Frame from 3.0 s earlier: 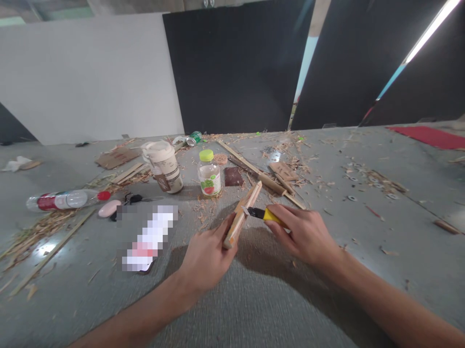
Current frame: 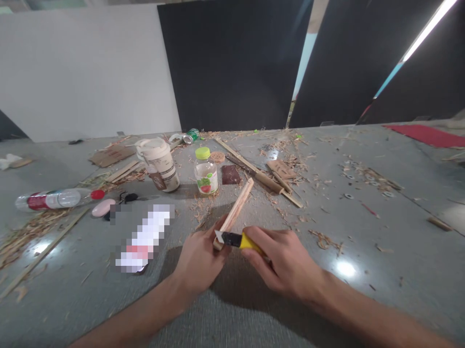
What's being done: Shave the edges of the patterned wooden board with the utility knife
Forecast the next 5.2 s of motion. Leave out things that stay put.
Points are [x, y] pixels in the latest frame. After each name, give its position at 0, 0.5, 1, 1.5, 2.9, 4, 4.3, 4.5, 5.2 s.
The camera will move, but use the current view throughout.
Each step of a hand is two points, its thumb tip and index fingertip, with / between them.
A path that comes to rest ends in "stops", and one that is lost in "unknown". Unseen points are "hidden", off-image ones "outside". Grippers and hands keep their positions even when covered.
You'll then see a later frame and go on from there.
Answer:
fruit-patterned wooden board: [234, 214] [236, 211] [235, 222] [237, 211] [241, 213] [240, 221] [239, 218] [240, 219] [225, 217]
yellow and black utility knife: [243, 242] [255, 221] [272, 198] [244, 246] [249, 250] [283, 198] [271, 210] [273, 206] [300, 187]
left hand: [226, 239]/[224, 248] [231, 234]/[234, 225] [230, 240]/[232, 218] [228, 241]/[232, 241] [227, 246]/[235, 215] [232, 240]/[234, 218] [232, 239]/[235, 218] [233, 241]/[234, 219] [221, 222]/[219, 211]
right hand: [246, 249]/[249, 251] [256, 228]/[260, 226] [272, 203]/[276, 210] [245, 255]/[253, 254] [250, 259]/[254, 255] [281, 203]/[286, 206] [272, 215]/[278, 218] [272, 212]/[276, 213] [298, 189]/[307, 202]

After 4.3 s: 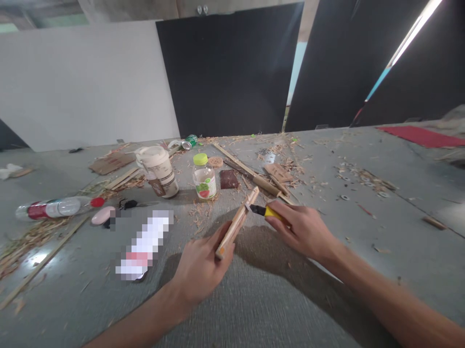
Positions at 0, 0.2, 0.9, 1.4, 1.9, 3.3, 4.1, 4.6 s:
fruit-patterned wooden board: [237, 222] [238, 223] [223, 221] [233, 229] [234, 226] [235, 229] [235, 230] [231, 226]
yellow and black utility knife: [267, 213] [270, 209] [295, 190] [299, 187] [298, 188] [298, 189] [298, 189] [302, 195]
left hand: [230, 243]/[233, 222] [231, 245]/[232, 223] [219, 226]/[217, 215] [216, 235]/[216, 217] [211, 225]/[220, 216] [202, 219]/[217, 210] [201, 219]/[217, 212] [213, 233]/[216, 218]
right hand: [269, 218]/[275, 220] [269, 215]/[273, 216] [294, 192]/[303, 204] [299, 189]/[305, 202] [297, 191]/[303, 202] [296, 191]/[301, 200] [297, 191]/[303, 201] [291, 195]/[299, 203]

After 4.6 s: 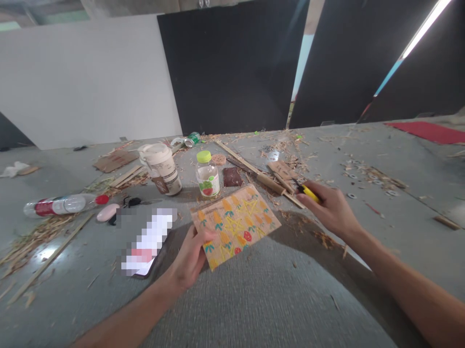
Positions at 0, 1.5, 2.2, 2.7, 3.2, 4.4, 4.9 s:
fruit-patterned wooden board: [235, 224] [257, 238] [258, 228] [251, 227] [247, 229] [247, 228] [248, 209]
yellow and black utility knife: [309, 193] [296, 208] [299, 201] [296, 205] [289, 209] [288, 208] [302, 207]
left hand: [218, 232]/[220, 216] [213, 227]/[218, 194] [212, 223]/[215, 192] [206, 224]/[215, 197] [205, 224]/[218, 200] [204, 226]/[215, 199] [209, 217]/[211, 200]
right hand: [297, 194]/[305, 201] [280, 214]/[293, 223] [285, 206]/[297, 216] [281, 211]/[291, 219] [275, 216]/[287, 226] [275, 216]/[286, 225] [287, 210]/[282, 209]

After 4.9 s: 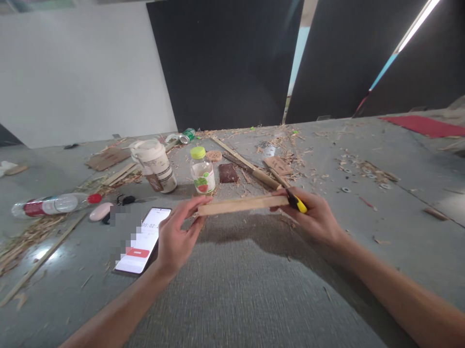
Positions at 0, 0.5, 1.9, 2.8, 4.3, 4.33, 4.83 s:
fruit-patterned wooden board: [242, 205] [237, 199] [244, 225] [235, 200] [239, 217] [239, 217] [240, 220]
yellow and black utility knife: [296, 202] [304, 210] [289, 202] [302, 205] [288, 201] stops
left hand: [203, 214]/[205, 197] [196, 222]/[206, 226] [210, 211]/[202, 196] [198, 216]/[191, 201] [216, 217]/[211, 229] [216, 217]/[212, 229] [218, 221]/[216, 228]
right hand: [281, 205]/[276, 204] [287, 207]/[279, 200] [270, 207]/[284, 218] [280, 212]/[277, 213] [270, 207]/[279, 212] stops

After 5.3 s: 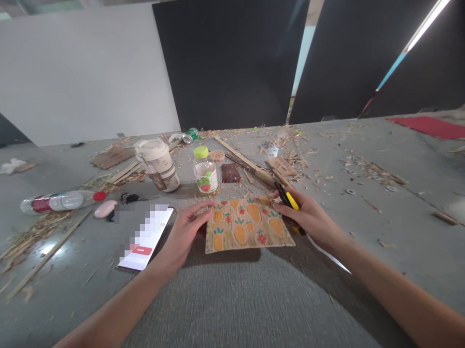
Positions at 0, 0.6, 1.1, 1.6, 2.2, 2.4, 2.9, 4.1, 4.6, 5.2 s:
fruit-patterned wooden board: [247, 225] [242, 199] [241, 216] [241, 221] [243, 239] [242, 231] [242, 223] [237, 215] stops
yellow and black utility knife: [293, 202] [296, 203] [290, 202] [288, 203] [274, 208] [277, 211] [284, 206] [277, 192] [323, 173] [256, 217]
left hand: [214, 211]/[214, 202] [211, 214]/[215, 221] [222, 224]/[222, 227] [223, 236]/[234, 217] [252, 279]/[251, 243] [257, 276]/[259, 241] [231, 236]/[238, 219] [232, 231]/[228, 239] [227, 234]/[220, 248] [230, 235]/[233, 232]

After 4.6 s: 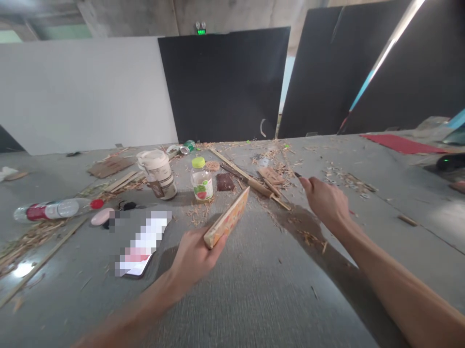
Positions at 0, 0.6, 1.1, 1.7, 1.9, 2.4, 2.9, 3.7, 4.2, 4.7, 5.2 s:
yellow and black utility knife: [304, 181] [247, 218] [261, 196] [250, 218] [244, 228] [285, 189] [240, 236] [259, 201] [264, 198] [239, 234] [264, 197]
left hand: [221, 234]/[214, 248] [224, 236]/[226, 233] [226, 237]/[227, 236] [225, 236]/[231, 224] [225, 234]/[230, 224] [226, 240]/[231, 222] [225, 239]/[227, 213] [226, 241]/[232, 230] [227, 238]/[230, 231] [222, 237]/[226, 234] [226, 239]/[229, 237]
right hand: [296, 180]/[301, 192] [242, 221]/[252, 226] [264, 195]/[273, 201] [246, 218]/[257, 226] [241, 233]/[252, 237] [279, 187]/[285, 199] [234, 242]/[246, 244] [258, 201]/[263, 214] [256, 203]/[266, 211] [234, 241]/[245, 240] [262, 195]/[269, 210]

